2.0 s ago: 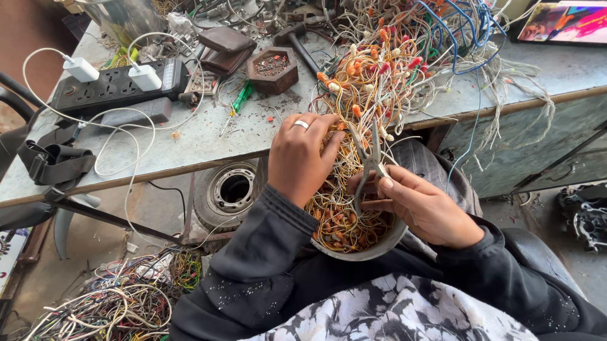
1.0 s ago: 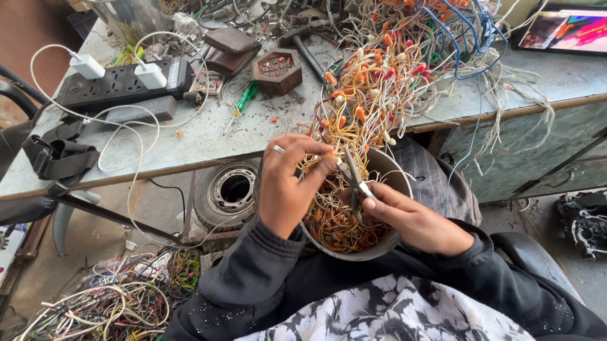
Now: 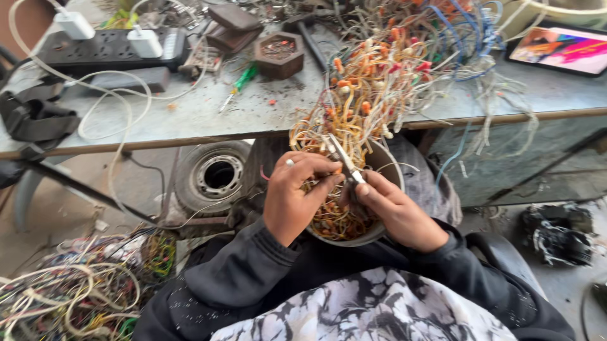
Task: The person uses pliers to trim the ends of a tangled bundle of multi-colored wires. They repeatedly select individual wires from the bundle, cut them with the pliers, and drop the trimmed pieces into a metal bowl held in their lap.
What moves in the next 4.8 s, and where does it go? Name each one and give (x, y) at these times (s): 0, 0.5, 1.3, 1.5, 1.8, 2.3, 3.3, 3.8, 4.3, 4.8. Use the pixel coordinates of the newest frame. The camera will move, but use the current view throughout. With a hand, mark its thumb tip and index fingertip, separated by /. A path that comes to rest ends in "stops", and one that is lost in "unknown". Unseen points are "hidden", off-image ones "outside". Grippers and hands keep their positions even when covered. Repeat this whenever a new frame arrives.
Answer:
metal needle-nose pliers: (351, 172) (354, 174) (362, 164) (359, 166) (356, 165) (355, 167) (355, 167) (355, 166) (355, 167) (349, 171)
tangled bundle of multi-colored wires: (360, 95) (368, 92) (369, 92) (379, 91) (383, 90) (384, 88) (376, 88) stops
left hand: (339, 178)/(335, 166) (340, 175)/(336, 165) (316, 152)/(319, 148) (323, 122)/(329, 111) (335, 119)/(343, 106) (332, 114)/(339, 93) (329, 118)/(327, 112) (325, 124)/(330, 110) (322, 132)/(321, 126) (323, 119)/(322, 111)
right hand: (362, 187)/(345, 187) (355, 190)/(347, 191) (371, 185)/(364, 180) (367, 184)/(358, 181) (367, 186)/(353, 173) (365, 186)/(354, 180) (363, 186)/(355, 184) (366, 185)/(357, 178) (365, 185)/(356, 178) (360, 189)/(349, 183)

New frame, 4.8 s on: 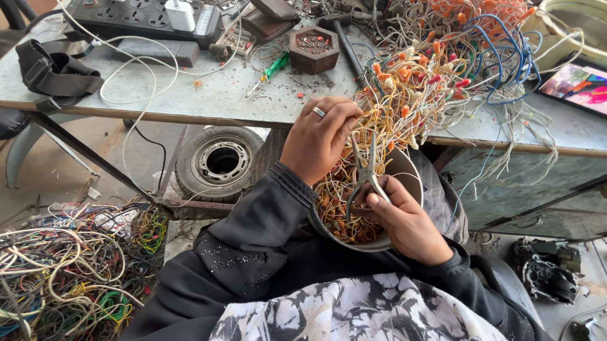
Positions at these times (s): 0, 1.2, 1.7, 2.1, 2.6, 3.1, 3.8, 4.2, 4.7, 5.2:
metal needle-nose pliers: (366, 174) (360, 170) (360, 168) (361, 171) (370, 171) (370, 171) (393, 164) (388, 165) (379, 168) (382, 168)
left hand: (354, 119)/(355, 111) (349, 164)/(348, 161) (347, 160)/(341, 154) (352, 170)/(341, 165) (356, 167)/(347, 161) (345, 175)/(340, 166) (398, 112)/(415, 95) (399, 111)/(407, 100) (389, 150)/(403, 134) (383, 152)/(397, 142)
right hand: (375, 194)/(364, 187) (367, 195)/(362, 188) (361, 196)/(360, 182) (379, 182)/(364, 177) (364, 192)/(363, 190) (366, 188)/(353, 179) (393, 178)/(373, 162) (392, 180)/(374, 161) (383, 184)/(368, 164) (383, 186)/(372, 162)

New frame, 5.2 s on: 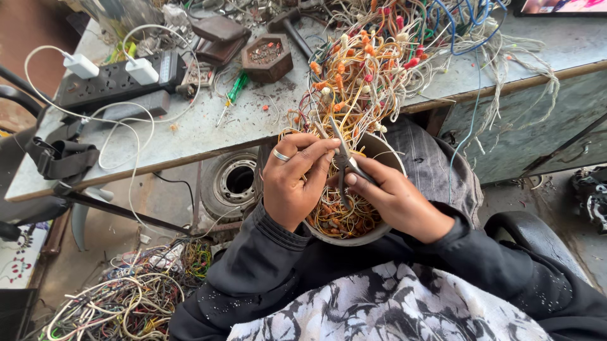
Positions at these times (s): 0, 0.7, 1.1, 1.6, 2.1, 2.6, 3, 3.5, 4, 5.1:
metal needle-nose pliers: (346, 161) (346, 166) (359, 185) (387, 164) (365, 189) (347, 190) (343, 186) (333, 183) (330, 179) (344, 182)
tangled bundle of multi-colored wires: (358, 85) (355, 92) (349, 91) (334, 95) (357, 88) (350, 87) (349, 88) (347, 90) (341, 93) (338, 89)
left hand: (329, 152)/(335, 139) (322, 177)/(338, 161) (337, 198)/(343, 180) (335, 209)/(331, 173) (337, 116)/(333, 109) (297, 137)/(298, 125) (309, 167)/(304, 155) (310, 176)/(303, 163) (312, 182)/(307, 170) (297, 180)/(300, 183)
right hand: (349, 179)/(338, 156) (349, 186)/(330, 165) (348, 214)/(340, 203) (377, 181)/(358, 168) (361, 204)/(334, 194) (347, 206)/(322, 197) (338, 200)/(324, 200) (334, 201)/(331, 200) (329, 198)/(320, 195) (338, 200)/(334, 195)

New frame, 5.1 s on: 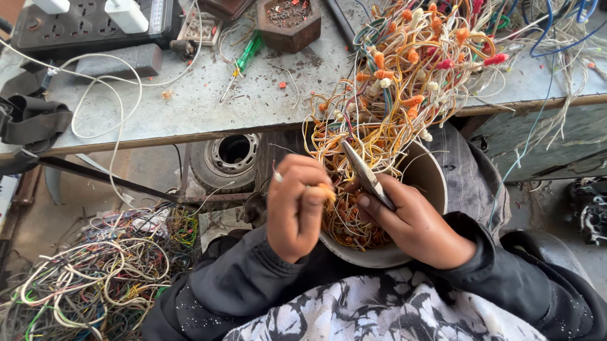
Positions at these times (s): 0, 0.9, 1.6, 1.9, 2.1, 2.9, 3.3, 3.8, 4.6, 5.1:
metal needle-nose pliers: (370, 180) (410, 188) (396, 182) (377, 184) (379, 180) (377, 168) (380, 173) (389, 180) (405, 184) (379, 186)
tangled bundle of multi-colored wires: (398, 81) (448, 66) (448, 71) (432, 76) (424, 84) (424, 79) (416, 81) (413, 79) (438, 69) (441, 71)
left hand: (327, 184)/(329, 187) (409, 112)/(416, 93) (368, 130)/(367, 119) (359, 149)/(355, 138) (370, 171)/(368, 160) (373, 182)/(373, 170) (375, 190)/(373, 176) (333, 177)/(337, 166) (393, 75)/(387, 58) (365, 123)/(364, 111)
right hand: (361, 200)/(355, 192) (404, 208)/(376, 174) (391, 202)/(371, 165) (377, 209)/(362, 188) (378, 203)/(362, 174) (376, 195)/(356, 184) (363, 209)/(360, 195) (379, 198)/(355, 179) (399, 204)/(368, 173) (373, 206)/(356, 174)

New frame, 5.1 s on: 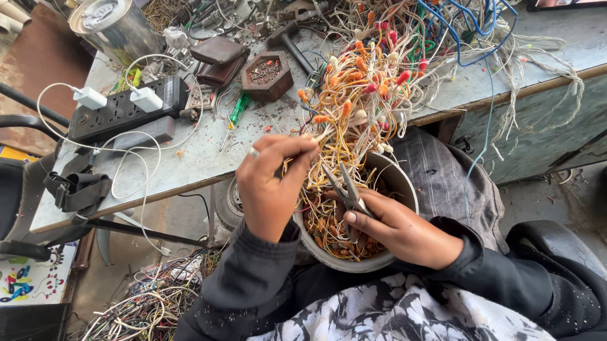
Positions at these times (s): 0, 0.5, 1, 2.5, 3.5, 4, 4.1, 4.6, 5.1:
metal needle-nose pliers: (352, 199) (346, 196) (343, 193) (377, 178) (350, 200) (351, 203) (352, 202) (361, 203) (358, 199)
tangled bundle of multi-colored wires: (356, 99) (349, 112) (346, 114) (360, 106) (344, 114) (337, 120) (337, 120) (334, 122) (345, 113)
left hand: (314, 149)/(308, 140) (327, 195)/(324, 187) (330, 203)/(327, 195) (326, 128)/(328, 108) (331, 208)/(326, 196) (329, 214)/(328, 204) (329, 215)/(329, 205) (336, 222)/(333, 210) (323, 207)/(325, 190)
right hand: (347, 217)/(333, 192) (342, 216)/(335, 195) (339, 211)/(334, 199) (369, 192)/(345, 188) (346, 220)/(338, 203) (344, 219)/(338, 211) (344, 220)/(336, 209) (343, 237)/(340, 219) (347, 233)/(343, 197)

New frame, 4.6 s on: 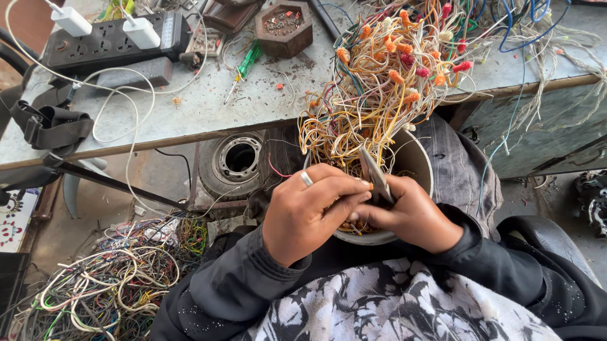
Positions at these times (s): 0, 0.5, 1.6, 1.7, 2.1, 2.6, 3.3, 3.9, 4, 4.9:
metal needle-nose pliers: (378, 182) (379, 177) (379, 173) (377, 168) (378, 149) (376, 148) (363, 155) (362, 161) (363, 164) (364, 167)
tangled bundle of multi-colored wires: (384, 85) (393, 79) (429, 67) (427, 65) (428, 60) (437, 67) (417, 72) (397, 80) stops
left hand: (365, 197)/(365, 184) (350, 179)/(355, 161) (402, 75)/(419, 55) (404, 70)/(418, 57) (375, 73)/(378, 60) (366, 103)/(374, 86) (355, 163)/(356, 148) (353, 169)/(341, 160) (352, 169)/(340, 162) (348, 172)/(338, 160)
right hand: (355, 214)/(353, 196) (363, 210)/(362, 173) (408, 211)/(363, 199) (414, 205)/(366, 171) (415, 177)/(367, 160) (407, 170)/(363, 165) (394, 180)/(356, 170) (384, 184)/(357, 171) (379, 179)/(365, 173) (365, 190)/(358, 176)

